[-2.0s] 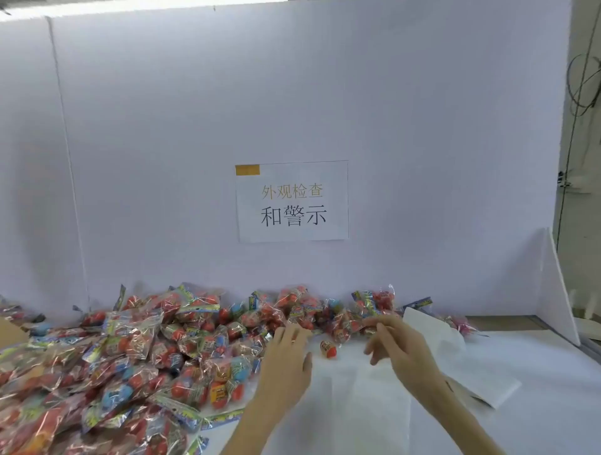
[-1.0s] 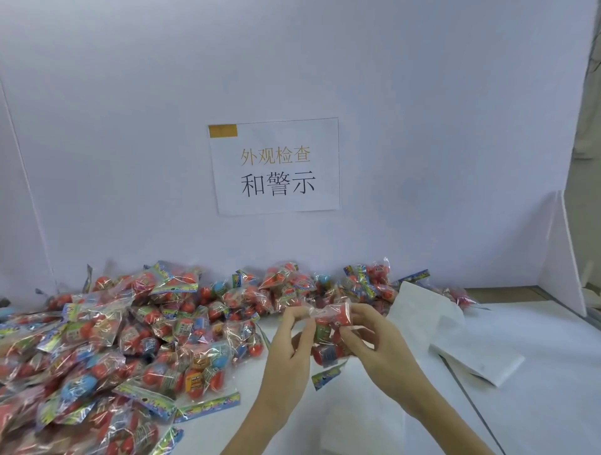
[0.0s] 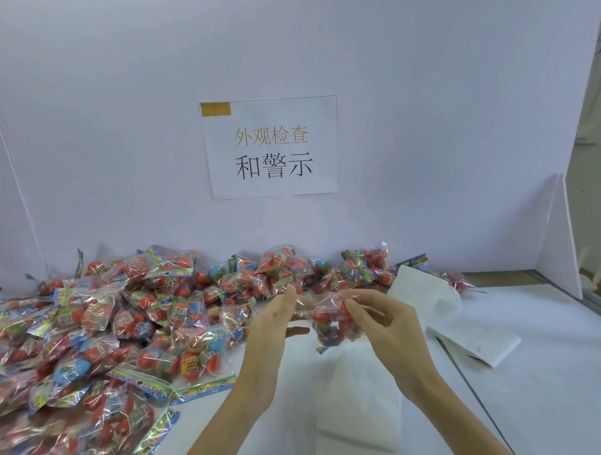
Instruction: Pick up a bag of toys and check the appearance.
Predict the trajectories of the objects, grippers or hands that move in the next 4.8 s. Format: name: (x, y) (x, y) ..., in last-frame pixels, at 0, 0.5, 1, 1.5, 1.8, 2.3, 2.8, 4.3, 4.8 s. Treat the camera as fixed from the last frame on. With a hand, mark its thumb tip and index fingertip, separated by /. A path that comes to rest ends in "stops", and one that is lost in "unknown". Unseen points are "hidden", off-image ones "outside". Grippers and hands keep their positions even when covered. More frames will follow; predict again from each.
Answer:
clear bag of toy eggs: (331, 321) (322, 332) (339, 363) (329, 337) (326, 332) (320, 316) (328, 324) (300, 318) (314, 329)
left hand: (297, 286)/(315, 299) (298, 298)/(301, 312) (325, 319)/(330, 312) (307, 309)/(306, 319) (299, 302)/(301, 312) (302, 305)/(312, 305) (299, 313)/(309, 322) (302, 306)/(309, 308) (293, 303)/(310, 308)
right hand: (348, 301)/(340, 295) (346, 303)/(331, 302) (336, 314)/(329, 316) (340, 313)/(338, 317) (347, 303)/(338, 311) (347, 311)/(345, 317) (357, 295)/(345, 304) (321, 334)/(322, 318) (342, 313)/(336, 316)

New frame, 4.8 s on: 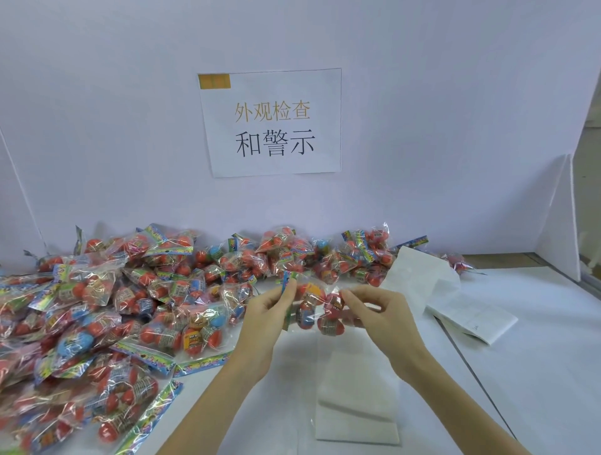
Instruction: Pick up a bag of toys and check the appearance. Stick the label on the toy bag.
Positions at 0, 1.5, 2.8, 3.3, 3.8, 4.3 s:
clear bag of toy eggs: (316, 306) (314, 316) (310, 295) (298, 297) (301, 288) (314, 301)
long white label backing strip: (355, 345) (355, 345) (367, 304) (349, 303) (341, 317) (344, 320)
left hand: (294, 280)/(311, 286) (326, 307)/(303, 269) (324, 298)/(335, 300) (321, 299)/(321, 296) (338, 318)/(324, 295) (334, 316)/(335, 315)
right hand: (343, 291)/(337, 294) (333, 310)/(327, 313) (400, 275)/(395, 271) (376, 271)/(365, 257) (345, 305)/(348, 314) (343, 306)/(362, 325)

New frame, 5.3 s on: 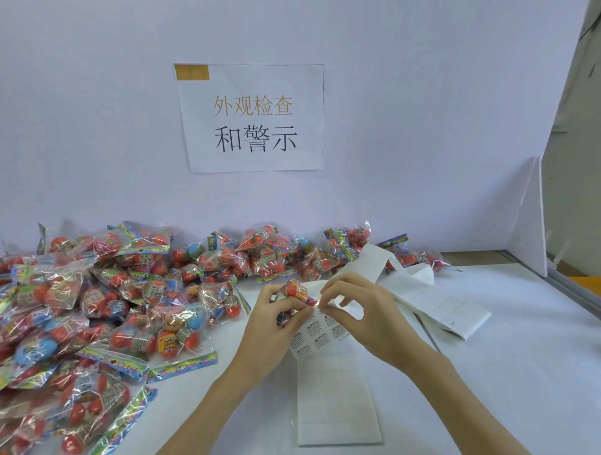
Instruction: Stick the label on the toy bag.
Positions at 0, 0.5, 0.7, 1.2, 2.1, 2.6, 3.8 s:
clear bag of toy eggs: (293, 300) (270, 276) (279, 279) (280, 287) (289, 288) (290, 284) hidden
long white label backing strip: (319, 324) (332, 330) stops
small white printed label: (316, 304) (340, 271) (327, 282) (314, 301) (309, 306) (309, 303) hidden
left hand: (311, 308)/(313, 310) (276, 278)/(249, 238) (294, 287)/(270, 263) (290, 290)/(257, 255) (296, 286)/(279, 274) (306, 304)/(286, 275) (271, 294)/(269, 285)
right hand: (323, 307)/(321, 306) (345, 274)/(339, 262) (332, 283)/(328, 265) (321, 297)/(317, 279) (317, 301)/(316, 283) (316, 300)/(321, 280) (422, 248)/(378, 225)

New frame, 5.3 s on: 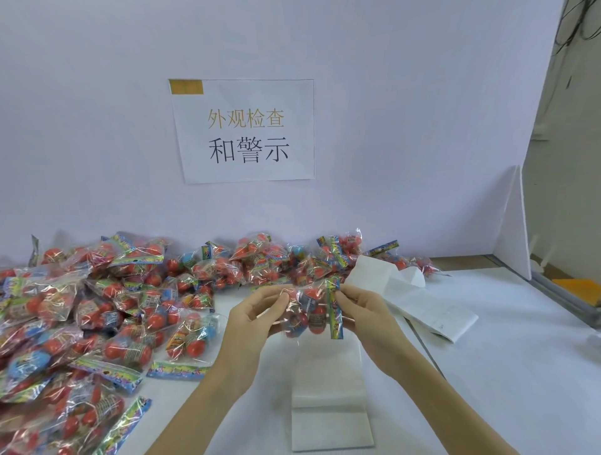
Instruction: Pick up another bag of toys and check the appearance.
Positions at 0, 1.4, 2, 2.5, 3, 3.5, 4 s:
clear bag of red and dark blue toy eggs: (311, 309) (316, 313) (299, 296) (302, 319) (292, 305) (301, 293) (306, 323)
left hand: (285, 298)/(292, 291) (302, 311)/(291, 319) (277, 295)/(280, 305) (285, 293)/(297, 299) (270, 288)/(277, 312) (277, 301)/(284, 313) (290, 298)/(294, 297)
right hand: (335, 292)/(317, 292) (327, 292)/(317, 301) (326, 282)/(313, 290) (320, 291)/(309, 304) (311, 303)/(301, 310) (318, 303)/(313, 296) (317, 298)/(308, 310)

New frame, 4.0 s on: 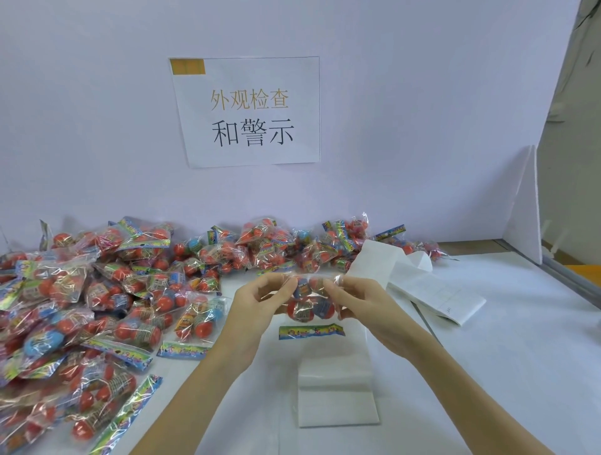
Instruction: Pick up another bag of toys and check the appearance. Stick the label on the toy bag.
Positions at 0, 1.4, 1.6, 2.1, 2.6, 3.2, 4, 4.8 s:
clear bag of red and dark blue toy eggs: (312, 305) (286, 288) (284, 292) (280, 286) (287, 289) (291, 285) (295, 285) (288, 282)
long white label backing strip: (338, 342) (338, 342) (338, 342) (334, 313) (333, 307) (329, 308) (327, 311) (332, 329)
small white printed label: hidden hidden hidden hidden hidden hidden (314, 295) (335, 262)
left hand: (296, 280)/(299, 280) (310, 288)/(290, 284) (293, 289)/(290, 284) (277, 285)/(285, 263) (312, 298)/(312, 301) (301, 295)/(307, 314) (299, 294)/(309, 311) (298, 286)/(302, 265)
right hand: (323, 281)/(314, 293) (315, 294)/(297, 292) (316, 313)/(309, 288) (330, 309)/(336, 299) (331, 294)/(328, 286) (328, 290)/(321, 280) (321, 296)/(318, 294) (339, 269)/(337, 265)

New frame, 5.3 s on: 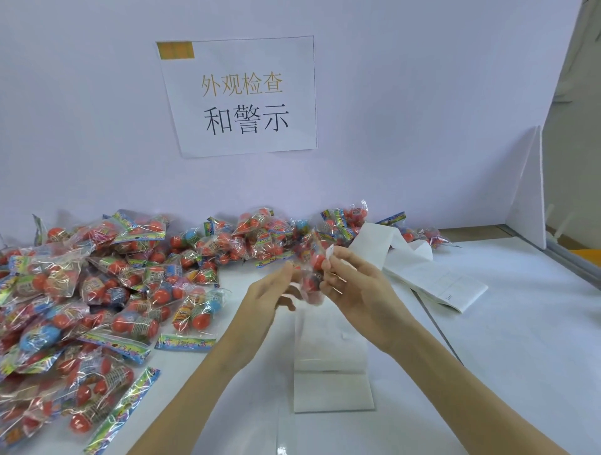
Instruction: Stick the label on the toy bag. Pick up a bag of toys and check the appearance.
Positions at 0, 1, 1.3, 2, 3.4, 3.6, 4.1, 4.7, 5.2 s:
clear bag of red and dark blue toy eggs: (311, 267) (291, 273) (292, 274) (291, 272) hidden hidden hidden hidden hidden
clear bag of red and light blue toy eggs: (194, 313) (194, 313) (194, 313) (194, 313) (290, 289) (300, 294) (310, 299) (319, 305) (315, 303)
small white printed label: (329, 252) (310, 286) (311, 288) (309, 285) hidden hidden hidden hidden hidden
left hand: (295, 267)/(311, 276) (294, 279)/(290, 267) (298, 280)/(290, 265) (303, 282)/(289, 263) (268, 261)/(283, 249) (276, 262)/(287, 255) (292, 269)/(294, 275) (290, 275)/(293, 278) (297, 273)/(301, 275)
right hand: (329, 260)/(326, 255) (320, 284)/(320, 250) (318, 286)/(318, 251) (311, 280)/(307, 286) (309, 275)/(300, 269) (314, 272)/(306, 275) (323, 273)/(322, 284) (333, 271)/(325, 279) (312, 281)/(311, 281)

